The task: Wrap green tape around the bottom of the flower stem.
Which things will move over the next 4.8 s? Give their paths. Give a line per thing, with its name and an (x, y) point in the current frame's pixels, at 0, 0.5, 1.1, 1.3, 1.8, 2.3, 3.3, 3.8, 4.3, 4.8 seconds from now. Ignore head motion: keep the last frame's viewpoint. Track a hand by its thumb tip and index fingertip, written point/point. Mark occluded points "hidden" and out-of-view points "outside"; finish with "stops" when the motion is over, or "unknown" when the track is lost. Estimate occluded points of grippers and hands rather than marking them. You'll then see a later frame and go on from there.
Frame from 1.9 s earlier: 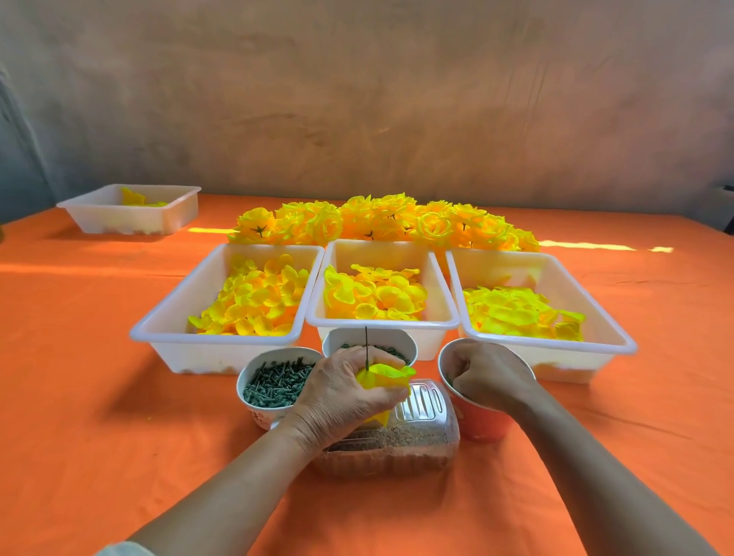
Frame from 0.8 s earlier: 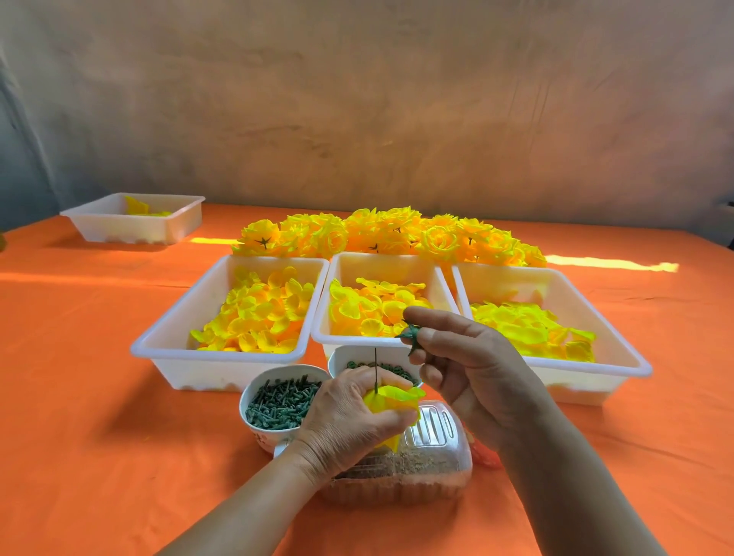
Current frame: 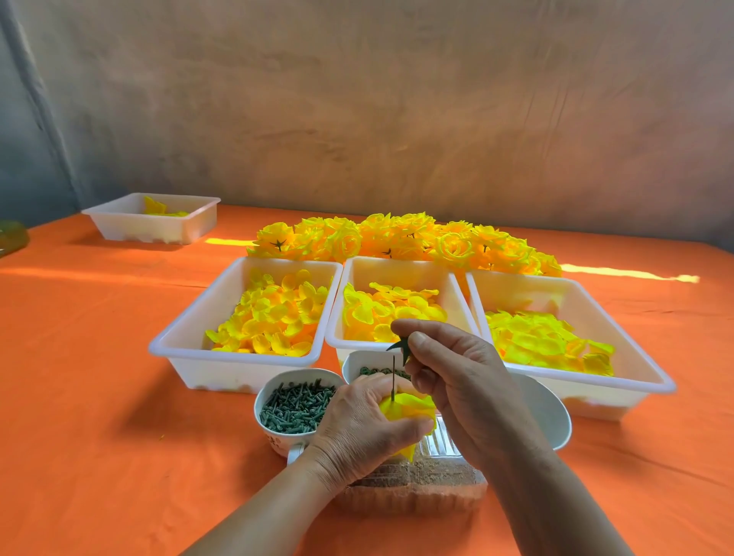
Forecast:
yellow fabric rose: (406, 416) (403, 417) (403, 416) (400, 417) (405, 413) (409, 410) (405, 413) (403, 417) (400, 421) (397, 429)
green star-shaped calyx: (401, 346) (391, 356) (397, 390) (393, 398) (388, 402) (392, 395) hidden hidden (396, 403) (397, 406)
left hand: (437, 420)/(431, 399) (433, 421)/(415, 412) (430, 417)/(421, 407) (432, 418)/(427, 398) (424, 416)/(406, 390) (421, 420)/(412, 378) (421, 425)/(405, 388) unknown
right hand: (405, 339)/(386, 328) (399, 351)/(376, 336) (401, 365)/(387, 367) (390, 375)/(384, 380) (385, 390)/(380, 388) (378, 415)/(374, 380) (383, 398)/(381, 394) unknown

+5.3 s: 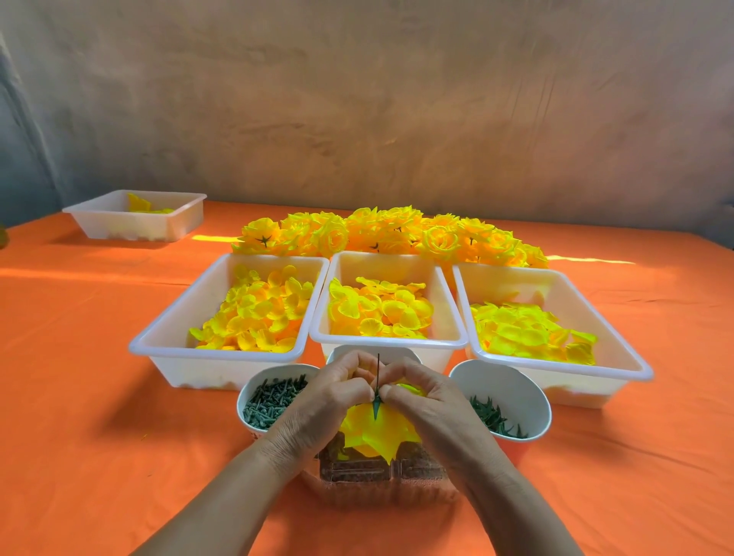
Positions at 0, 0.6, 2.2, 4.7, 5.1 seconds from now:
yellow fabric rose: (377, 425) (376, 428) (365, 420) (400, 337) (405, 335)
left hand: (372, 392)/(391, 381) (373, 397)/(381, 389) (326, 345)/(353, 358) (396, 334)/(384, 309) (401, 334)/(384, 302)
right hand: (380, 389)/(370, 391) (379, 391)/(374, 396) (364, 393)/(364, 397) unknown

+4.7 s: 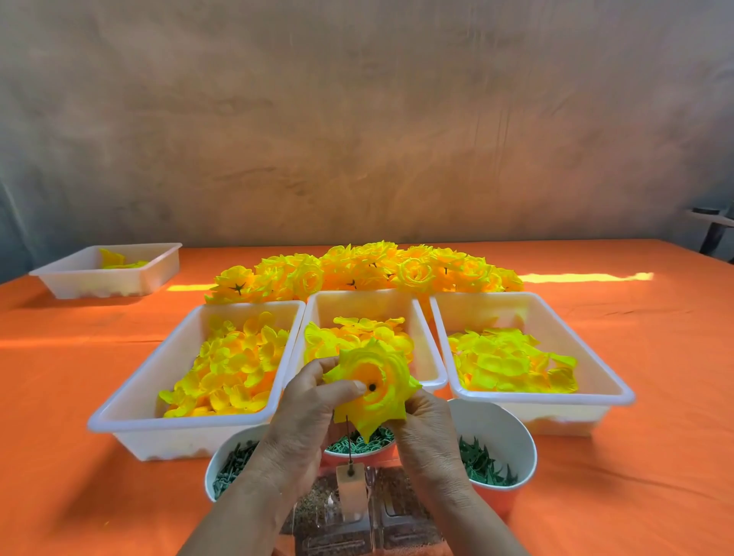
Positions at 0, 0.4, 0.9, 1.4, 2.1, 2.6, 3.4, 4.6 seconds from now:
yellow fabric rose: (372, 387) (374, 386) (372, 382) (381, 376) (384, 375) (385, 376) (365, 375) (316, 379)
left hand: (365, 387)/(355, 357) (370, 387)/(354, 351) (338, 352)/(351, 351) (327, 361)/(347, 373) (336, 370)/(341, 397) (357, 384)/(359, 393) (337, 381)/(348, 377) (329, 386)/(359, 385)

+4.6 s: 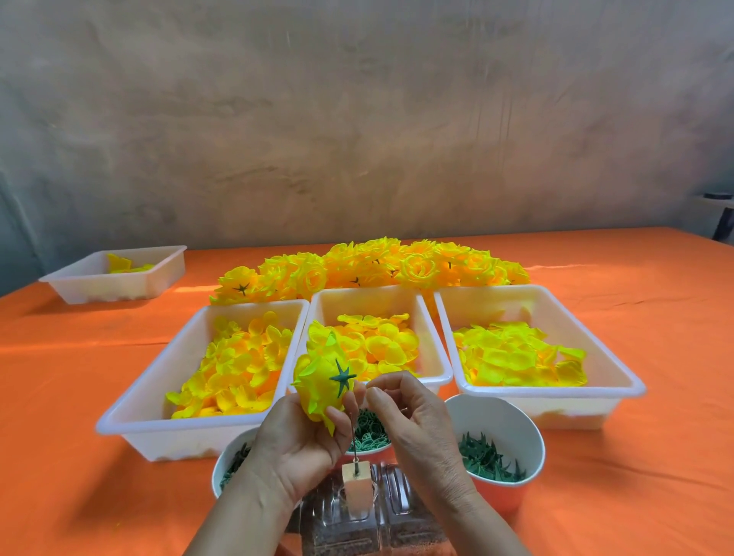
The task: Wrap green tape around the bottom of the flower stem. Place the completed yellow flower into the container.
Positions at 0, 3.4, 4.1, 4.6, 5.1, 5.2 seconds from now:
yellow fabric rose: (322, 377) (405, 240) stops
green star-shaped calyx: (342, 377) (401, 237) stops

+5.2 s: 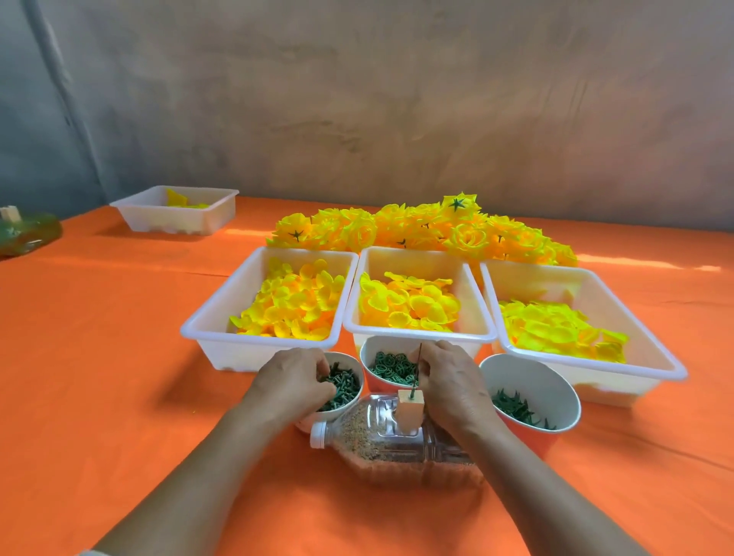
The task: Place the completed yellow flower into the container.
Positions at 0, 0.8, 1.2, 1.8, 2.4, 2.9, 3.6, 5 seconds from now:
small green plastic pin: hidden hidden hidden hidden hidden hidden (391, 317) (413, 324)
left hand: (329, 382)/(328, 369) (332, 386)/(340, 379) (333, 385)/(341, 382) (327, 391)/(345, 372) (337, 388)/(339, 383) (334, 369)/(336, 363) (404, 325)/(419, 323) (423, 330)/(442, 331)

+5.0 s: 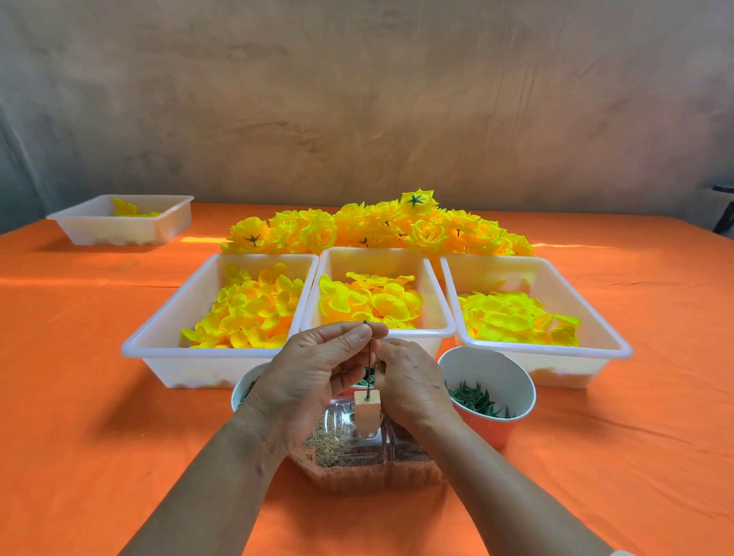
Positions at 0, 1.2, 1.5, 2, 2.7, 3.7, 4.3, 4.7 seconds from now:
small green plastic pin: (367, 324) (367, 325) (371, 330) (372, 346) hidden (371, 395) stops
left hand: (368, 330)/(389, 329) (369, 331)/(387, 335) (374, 338)/(389, 332) (374, 352)/(383, 352) (374, 378)/(377, 369) (247, 315)/(255, 307) (282, 311)/(268, 301) (279, 285)/(298, 265)

